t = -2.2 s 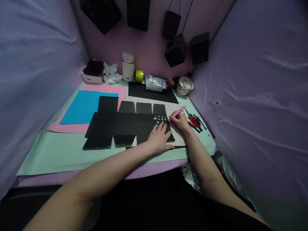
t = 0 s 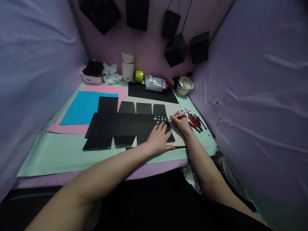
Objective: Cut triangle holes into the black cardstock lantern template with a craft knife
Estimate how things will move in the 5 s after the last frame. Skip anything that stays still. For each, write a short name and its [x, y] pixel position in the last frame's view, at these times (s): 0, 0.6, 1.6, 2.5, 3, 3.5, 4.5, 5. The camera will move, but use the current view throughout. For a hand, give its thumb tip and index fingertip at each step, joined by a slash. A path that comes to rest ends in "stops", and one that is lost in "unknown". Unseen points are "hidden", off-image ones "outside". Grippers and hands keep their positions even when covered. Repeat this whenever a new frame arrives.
right hand: [171, 116]/[175, 119] [171, 115]/[169, 120] [169, 116]/[168, 120] [168, 118]/[168, 121] stops

